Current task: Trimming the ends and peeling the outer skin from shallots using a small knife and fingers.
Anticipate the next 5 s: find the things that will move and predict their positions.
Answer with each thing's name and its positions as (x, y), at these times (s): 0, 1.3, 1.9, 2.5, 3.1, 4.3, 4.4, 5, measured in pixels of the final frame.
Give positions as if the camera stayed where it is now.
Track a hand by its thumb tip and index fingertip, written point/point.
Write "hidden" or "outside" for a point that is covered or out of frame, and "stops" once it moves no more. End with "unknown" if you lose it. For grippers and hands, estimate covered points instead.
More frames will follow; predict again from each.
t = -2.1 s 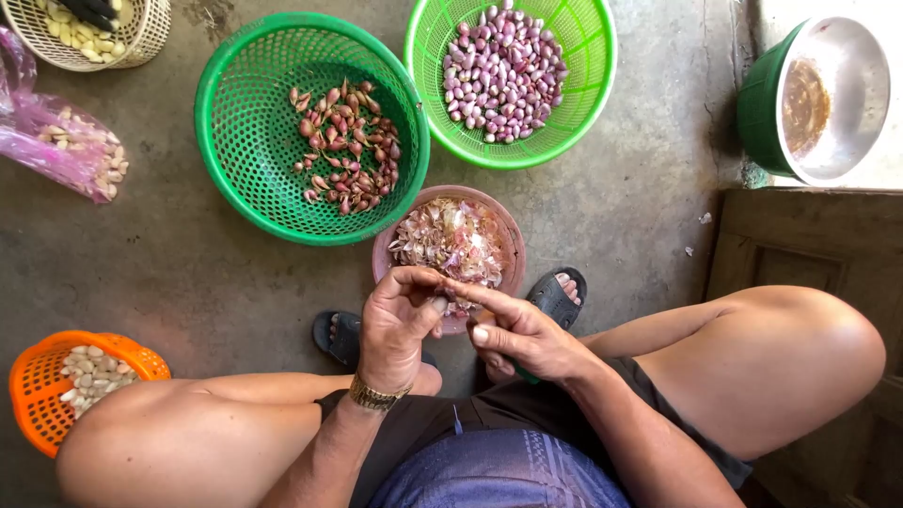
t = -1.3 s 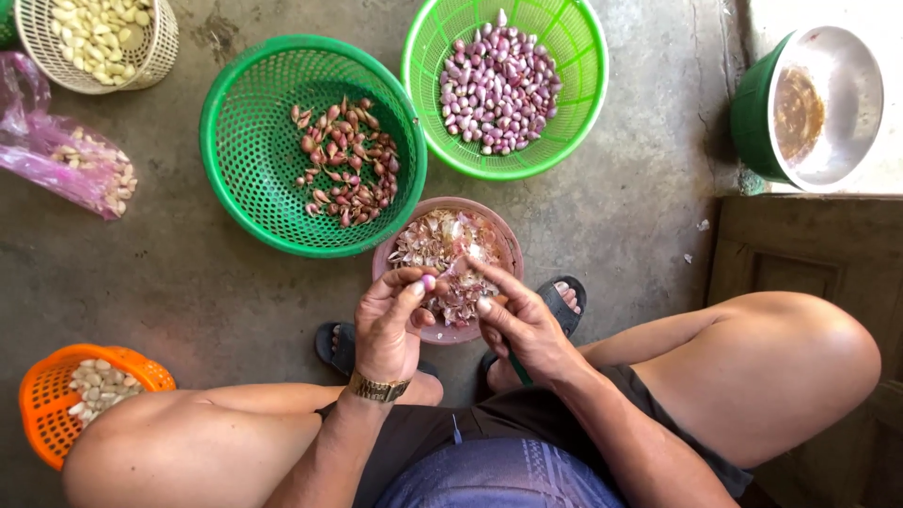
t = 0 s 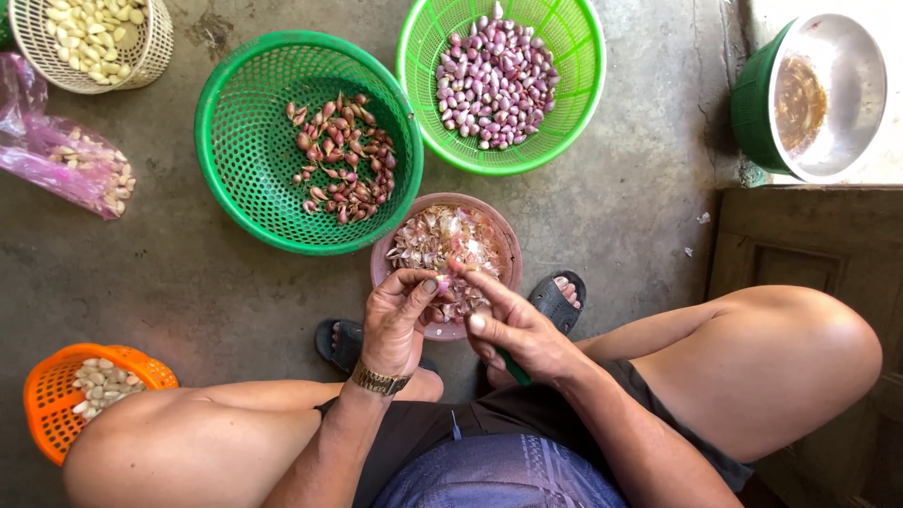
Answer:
small green-handled knife: (497, 343) (488, 302) (487, 306) (484, 306) (489, 302) (484, 319) (484, 318) (468, 329)
small pale shallot: hidden hidden (405, 257) (446, 321) (460, 314) (422, 291) (422, 293) (437, 306)
left hand: (434, 281)/(434, 276) (332, 198)/(329, 187) (410, 261)/(412, 238) (450, 330)/(467, 303) (466, 323)/(463, 313) (419, 295)/(430, 280) (414, 292)/(423, 279) (444, 307)/(431, 299)
right hand: (468, 322)/(452, 267) (467, 301)/(465, 269) (470, 299)/(464, 246) (454, 319)/(463, 244) (469, 309)/(471, 248) (476, 317)/(455, 279) (475, 319)/(457, 268) (467, 342)/(444, 296)

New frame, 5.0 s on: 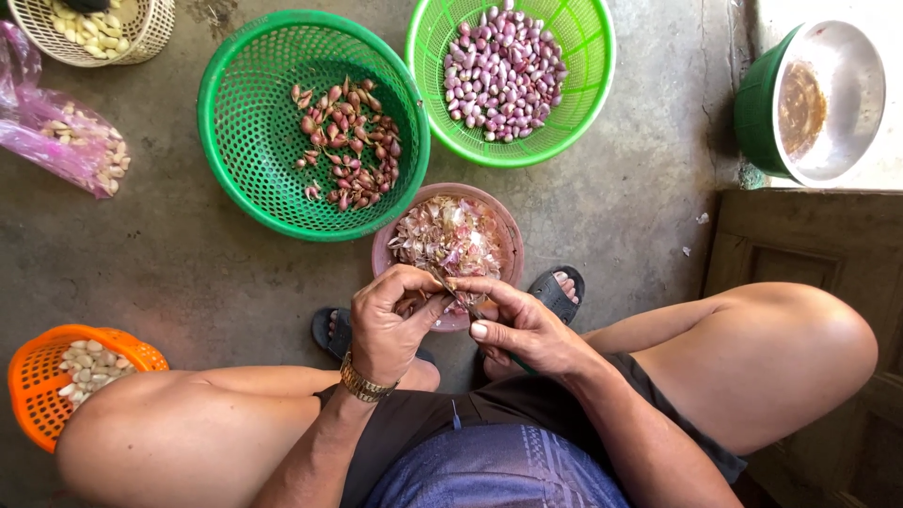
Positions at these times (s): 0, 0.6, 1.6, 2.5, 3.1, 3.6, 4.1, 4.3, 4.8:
small green-handled knife: (477, 317) (485, 325) (476, 318) (495, 300) (503, 283) (488, 324) (481, 323) stops
small pale shallot: (447, 294) (440, 288) (443, 281) (436, 274) hidden hidden hidden hidden hidden
left hand: (454, 294)/(441, 286) (442, 288)/(438, 281) (441, 284)/(437, 275) (433, 276)/(435, 267) (469, 160)/(477, 166) (421, 288)/(422, 274) (429, 293)/(429, 284) (437, 298)/(433, 286) (448, 306)/(436, 300)
right hand: (476, 330)/(454, 284) (481, 330)/(458, 280) (476, 333)/(451, 283) (484, 300)/(471, 253) (487, 266)/(478, 284) (468, 301)/(449, 264) (479, 319)/(447, 278) (470, 340)/(445, 286) (472, 343)/(446, 290)

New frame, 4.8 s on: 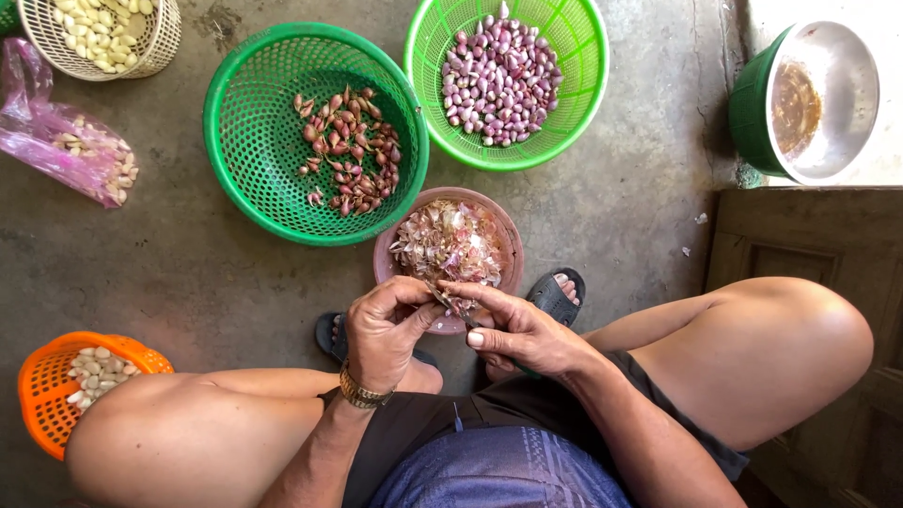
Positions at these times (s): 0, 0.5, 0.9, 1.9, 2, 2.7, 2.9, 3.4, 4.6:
small green-handled knife: (474, 323) (477, 323) (483, 317) (490, 301) (491, 314) (474, 310) (475, 309) (488, 309) (489, 292)
slender pale shallot: (440, 301) (446, 297) (431, 285) (433, 286) (433, 286) (439, 290) (441, 289) (427, 284) hidden
left hand: (446, 305)/(435, 299) (443, 300)/(438, 289) (424, 283)/(424, 277) (431, 290)/(431, 279) (436, 290)/(432, 278) (438, 294)/(430, 278) (433, 294)/(428, 276) (426, 287)/(419, 276) (315, 195)/(319, 190)
right hand: (470, 340)/(444, 289) (472, 328)/(448, 290) (482, 324)/(458, 281) (483, 305)/(466, 270) (478, 319)/(459, 276) (473, 320)/(448, 280) (474, 319)/(447, 273) (480, 309)/(461, 270) (460, 298)/(459, 251)

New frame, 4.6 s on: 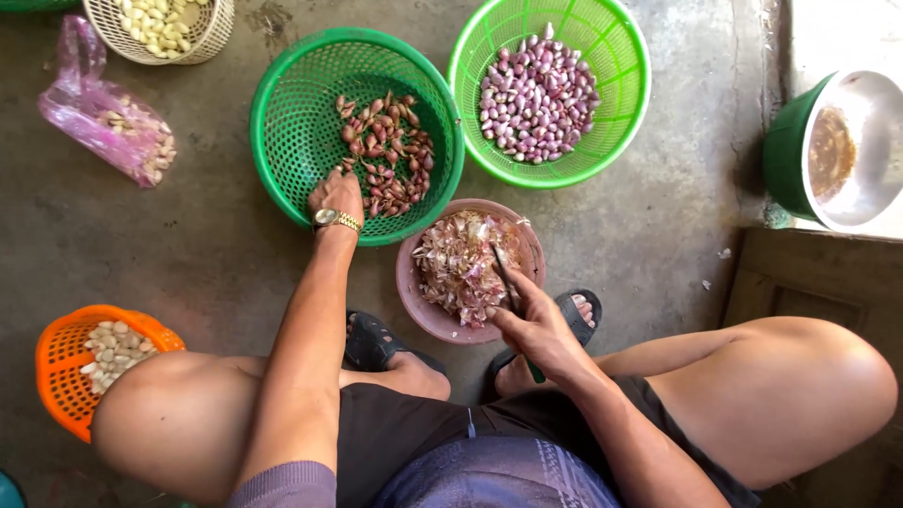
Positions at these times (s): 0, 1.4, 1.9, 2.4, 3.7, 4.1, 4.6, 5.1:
small green-handled knife: (516, 309) (514, 319) (499, 336) (517, 331) (526, 316) (512, 340) (496, 339) (505, 334)
small reddish shallot: hidden (486, 315) (469, 311) (467, 295) hidden hidden hidden hidden
small reddish shallot: hidden hidden hidden hidden hidden (461, 298) (472, 311) (479, 314)
left hand: (347, 194)/(351, 189) (486, 316)/(486, 305) (478, 317)/(466, 310) (465, 299)/(470, 290) (489, 252)/(491, 236) (457, 297)/(454, 280) (467, 306)/(462, 295) (484, 316)/(473, 308)
right hand: (488, 312)/(489, 265) (508, 314)/(493, 270) (501, 357)/(478, 305) (510, 327)/(488, 286) (516, 292)/(513, 256) (501, 327)/(480, 289) (497, 355)/(479, 298) (501, 346)/(481, 302)

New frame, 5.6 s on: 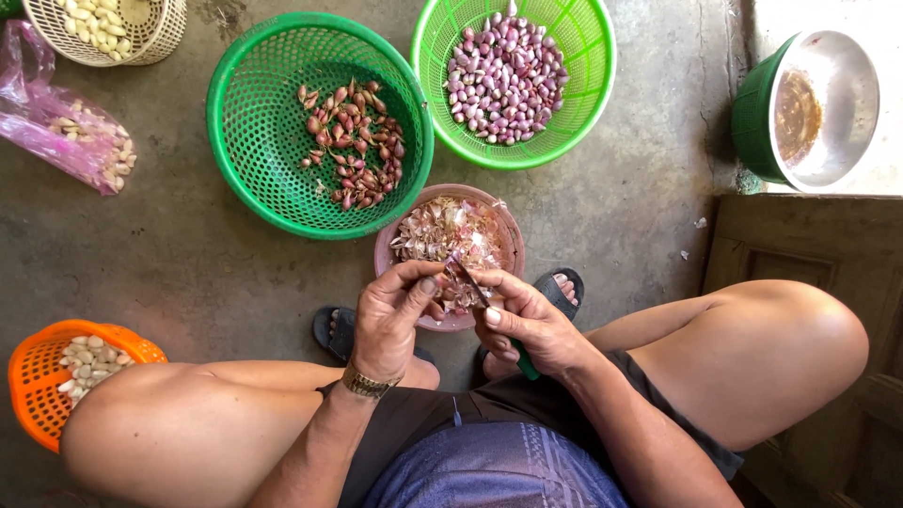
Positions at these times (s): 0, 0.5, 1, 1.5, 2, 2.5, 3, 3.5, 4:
small reddish shallot: (436, 281) (452, 296) (456, 291) (449, 288) stops
left hand: (432, 279)/(439, 270) (455, 297)/(440, 286) (456, 288)/(454, 283) (446, 287)/(436, 273) (451, 286)/(445, 273) (443, 281)/(438, 266) (446, 284)/(438, 268) (449, 285)/(437, 276) (446, 285)/(443, 276)
right hand: (487, 316)/(466, 278) (479, 334)/(456, 290) (488, 304)/(470, 268) (478, 326)/(453, 281) (483, 323)/(459, 279) (485, 320)/(460, 270) (481, 315)/(458, 268) (479, 328)/(456, 278) (483, 317)/(462, 269)

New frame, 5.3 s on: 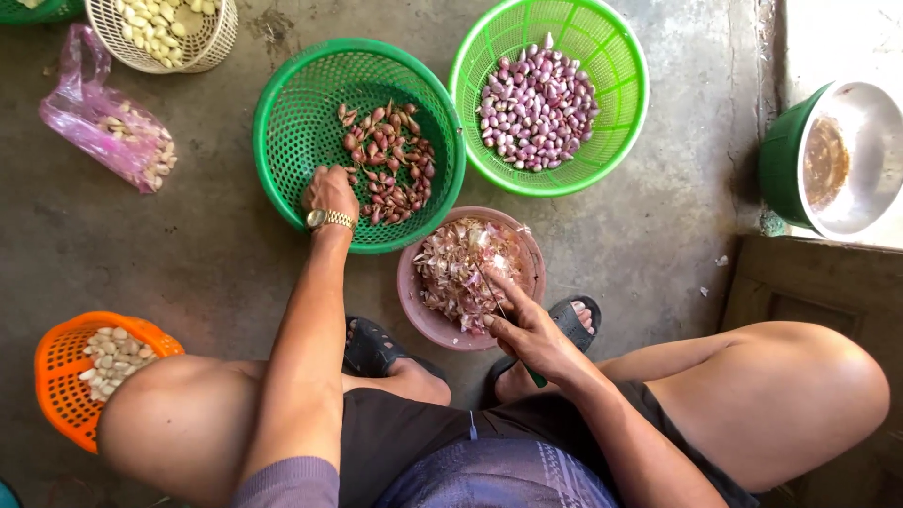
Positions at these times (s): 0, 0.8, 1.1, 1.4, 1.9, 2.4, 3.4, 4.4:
small green-handled knife: (509, 323) (516, 343) (515, 341) (502, 347) stops
reddish-brown shallot: hidden (465, 300) (465, 307) (468, 314) (470, 319) (478, 315) (480, 321) (474, 313)
left hand: (345, 183)/(352, 183) (471, 297)/(466, 280) (465, 310)/(461, 298) (472, 319)/(462, 304) (471, 318)/(460, 305) (480, 317)/(472, 306) (485, 320)/(474, 316) (479, 314)/(468, 301)
right hand: (484, 320)/(483, 270) (503, 334)/(482, 285) (512, 334)/(489, 297) (502, 348)/(477, 308) (499, 365)/(479, 307) (502, 350)/(484, 305) (500, 354)/(484, 313) (503, 361)/(484, 306)

